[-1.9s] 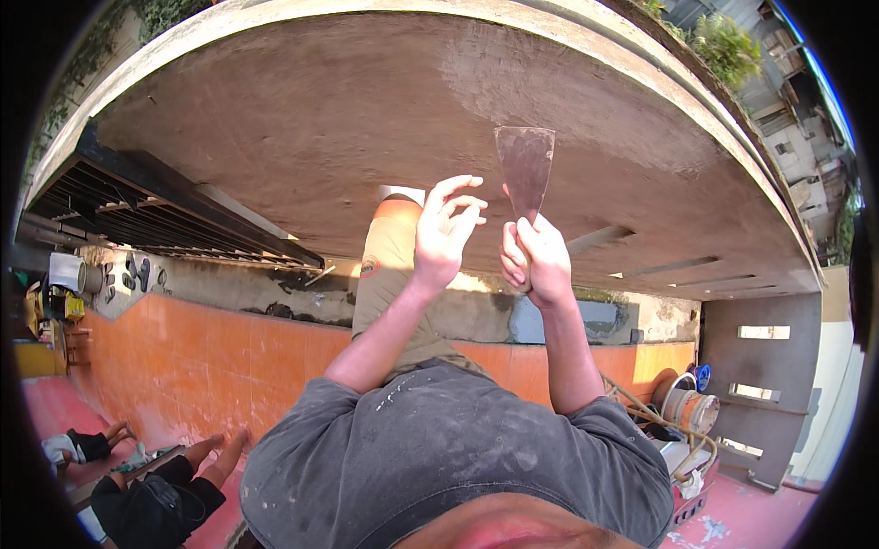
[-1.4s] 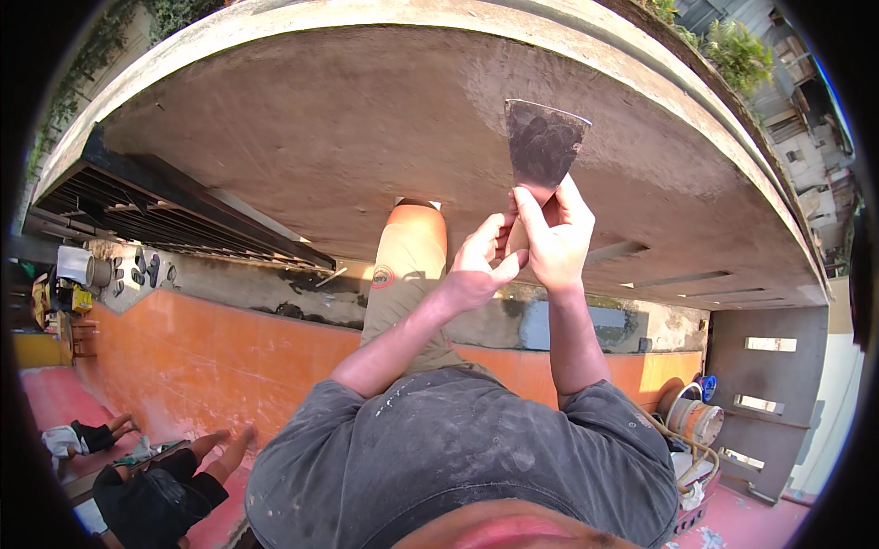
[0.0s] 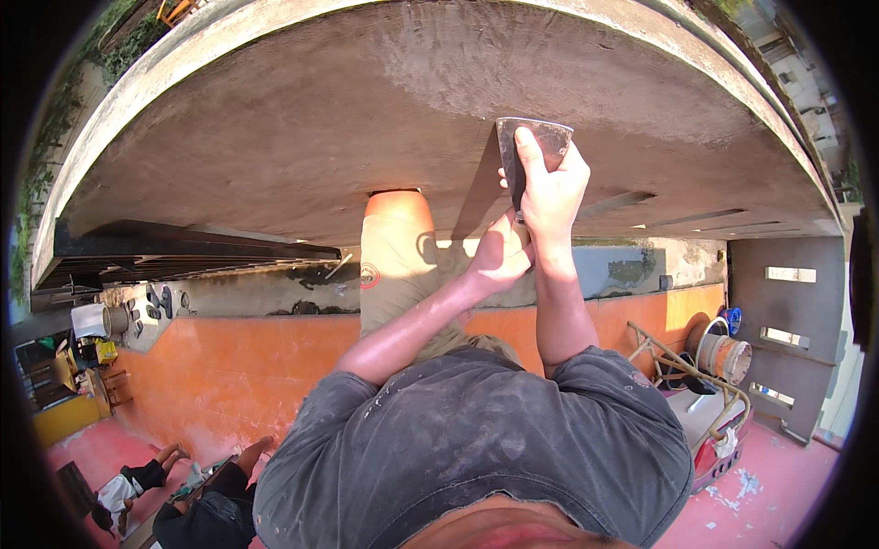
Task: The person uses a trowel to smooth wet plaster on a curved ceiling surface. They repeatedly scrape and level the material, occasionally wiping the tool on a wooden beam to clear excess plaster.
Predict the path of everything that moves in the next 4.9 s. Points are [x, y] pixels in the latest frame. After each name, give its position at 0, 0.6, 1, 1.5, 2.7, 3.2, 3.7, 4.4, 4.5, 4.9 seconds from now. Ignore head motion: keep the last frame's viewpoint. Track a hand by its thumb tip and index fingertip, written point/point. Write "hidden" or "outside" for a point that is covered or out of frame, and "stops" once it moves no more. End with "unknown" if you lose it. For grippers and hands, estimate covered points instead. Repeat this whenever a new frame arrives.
metal putty knife with wooden handle: [529, 178] [522, 179] [516, 165] [517, 180] [521, 171] [524, 181] [525, 172] [528, 168] [534, 197] [527, 196]
left hand: [539, 228]/[534, 195] [537, 245]/[535, 207] [532, 235]/[525, 193] [534, 243]/[524, 204] [535, 232]/[524, 206] [540, 235]/[527, 206] [545, 235]/[529, 214] [542, 229]/[534, 215] [540, 254]/[536, 243] [556, 256]/[546, 234]
right hand: [520, 129]/[517, 127] [512, 127]/[510, 128] [507, 114]/[505, 113] [506, 127]/[505, 126] [512, 116]/[512, 117] [517, 119]/[516, 123] [516, 120]/[516, 119] [519, 114]/[517, 116] [529, 146]/[526, 148] [531, 223]/[531, 222]

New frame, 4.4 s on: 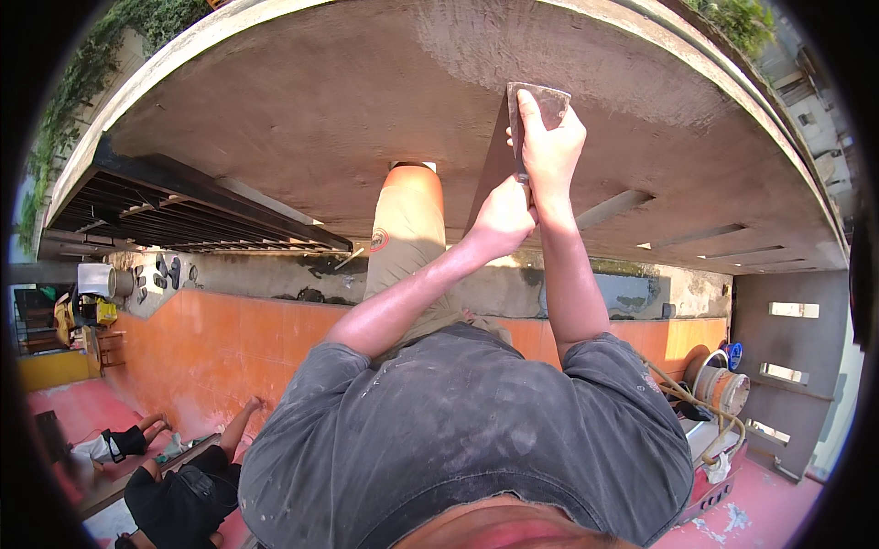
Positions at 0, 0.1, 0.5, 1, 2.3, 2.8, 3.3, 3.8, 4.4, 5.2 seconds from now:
metal putty knife with wooden handle: [530, 145] [535, 175] [528, 169] [606, 183] [475, 146] [465, 140] [452, 140] [447, 147] [440, 145] [424, 126]
left hand: [541, 205]/[536, 194] [539, 231]/[536, 221] [552, 227]/[544, 209] [504, 211]/[513, 196] [447, 141]/[459, 113] [438, 120]/[446, 104] [422, 121]/[435, 100] [417, 122]/[432, 101] [411, 118]/[424, 96] [398, 95]/[411, 76]
right hand: [523, 96]/[522, 99] [532, 126]/[530, 131] [530, 192]/[531, 193] [602, 200]/[583, 190] [496, 178]/[463, 150] [479, 178]/[452, 150] [456, 184]/[431, 152] [447, 189]/[424, 160] [440, 187]/[416, 153] [426, 181]/[399, 136]

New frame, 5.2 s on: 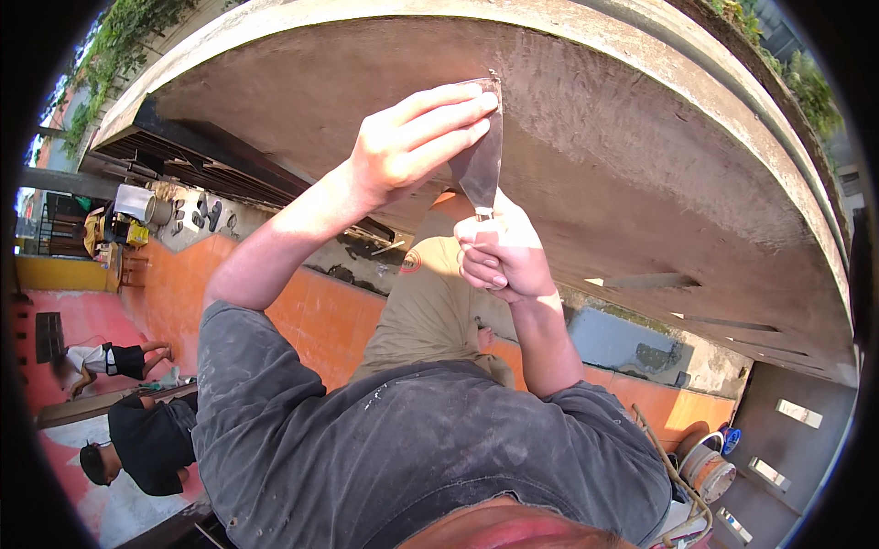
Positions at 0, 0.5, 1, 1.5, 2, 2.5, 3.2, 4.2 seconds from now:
metal putty knife with wooden handle: [479, 176] [478, 159] [475, 150] [474, 147] [484, 164] [482, 160] [481, 126] [503, 156]
left hand: [459, 134]/[476, 118] [457, 117]/[475, 100] [453, 108]/[471, 92] [455, 96]/[468, 82] [465, 115]/[481, 100] [464, 102]/[481, 92] [460, 71]/[476, 63] [481, 90]/[505, 80]
right hand: [469, 238]/[453, 174] [467, 222]/[450, 162] [455, 214]/[444, 151] [454, 204]/[442, 145] [465, 219]/[452, 156] [464, 214]/[452, 147] [463, 195]/[448, 135] [488, 203]/[477, 136]

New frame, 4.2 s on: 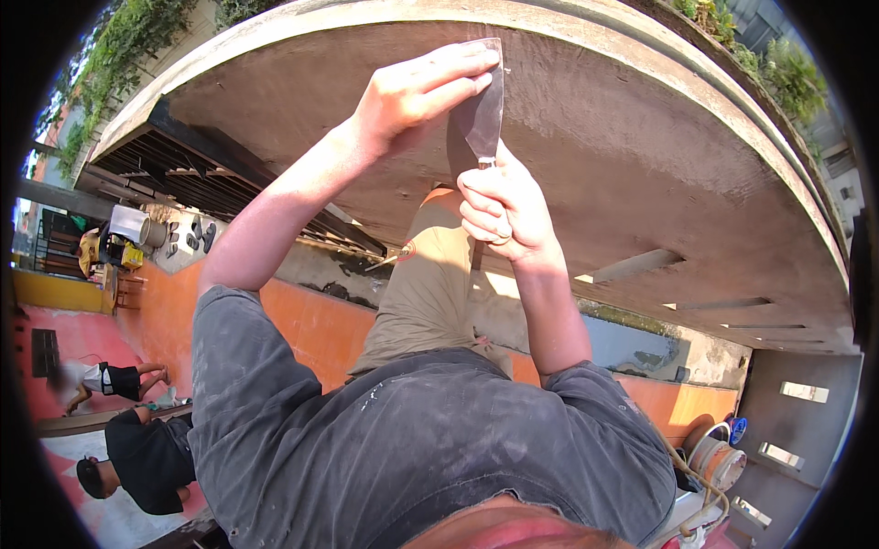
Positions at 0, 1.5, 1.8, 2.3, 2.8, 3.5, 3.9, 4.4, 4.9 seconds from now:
metal putty knife with wooden handle: [482, 132] [570, 314] [541, 318] [517, 270] [417, 278] [544, 262] [556, 210] [575, 200] [566, 191]
left hand: [460, 80]/[479, 70] [543, 229]/[556, 230] [549, 257]/[550, 263] [458, 253]/[472, 243] [411, 262]/[437, 268] [530, 229]/[551, 251] [536, 170]/[564, 197] [551, 149]/[581, 194] [530, 140]/[565, 185]
right hand: [472, 170]/[459, 119] [553, 350]/[556, 307] [531, 355]/[528, 307] [505, 308]/[509, 265] [409, 306]/[400, 283] [547, 283]/[543, 293] [566, 230]/[555, 250] [579, 215]/[569, 208] [564, 212]/[552, 203]

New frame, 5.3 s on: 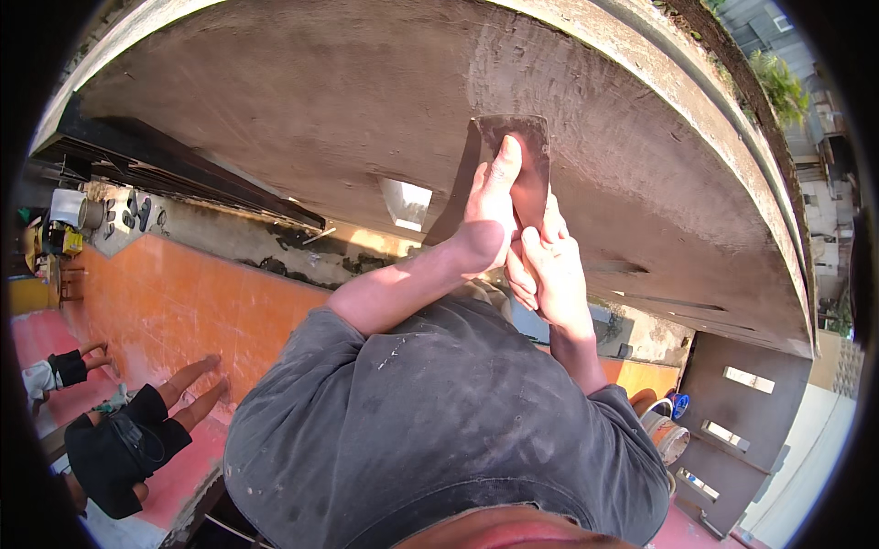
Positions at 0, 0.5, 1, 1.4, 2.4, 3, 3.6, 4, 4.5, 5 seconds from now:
metal putty knife with wooden handle: [529, 200] [529, 209] [533, 203] [523, 203] [509, 197] [499, 189] [491, 169] [499, 147] [505, 141] [540, 236]
left hand: [497, 146]/[538, 196] [502, 150]/[535, 192] [505, 137]/[543, 178] [490, 127]/[532, 179] [493, 113]/[521, 179] [487, 95]/[515, 164] [499, 70]/[523, 148] [510, 39]/[537, 124] [523, 26]/[542, 114] [524, 142]/[549, 152]
right hand: [527, 234]/[519, 205] [519, 239]/[521, 195] [536, 230]/[525, 259] [519, 234]/[517, 244] [483, 227]/[489, 243] [474, 213]/[480, 233] [463, 193]/[461, 215] [474, 173]/[470, 216] [479, 163]/[469, 184] [529, 260]/[512, 243]

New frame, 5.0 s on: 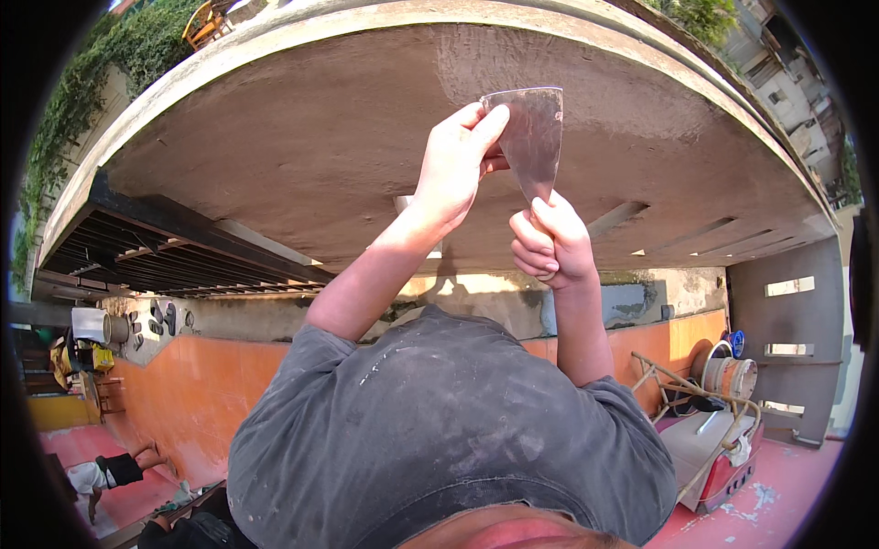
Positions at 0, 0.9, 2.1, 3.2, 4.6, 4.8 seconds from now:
metal putty knife with wooden handle: [536, 173] [617, 250] [441, 177] [444, 143] [456, 168] [459, 158]
left hand: [497, 108]/[518, 113] [563, 233]/[566, 215] [479, 227]/[470, 185] [487, 200]/[477, 160] [484, 214]/[480, 197] [492, 209]/[490, 191]
right hand: [536, 196]/[518, 188] [615, 263]/[604, 261] [434, 184]/[433, 132] [437, 148]/[424, 100] [462, 119]/[453, 143] [458, 107]/[457, 142]

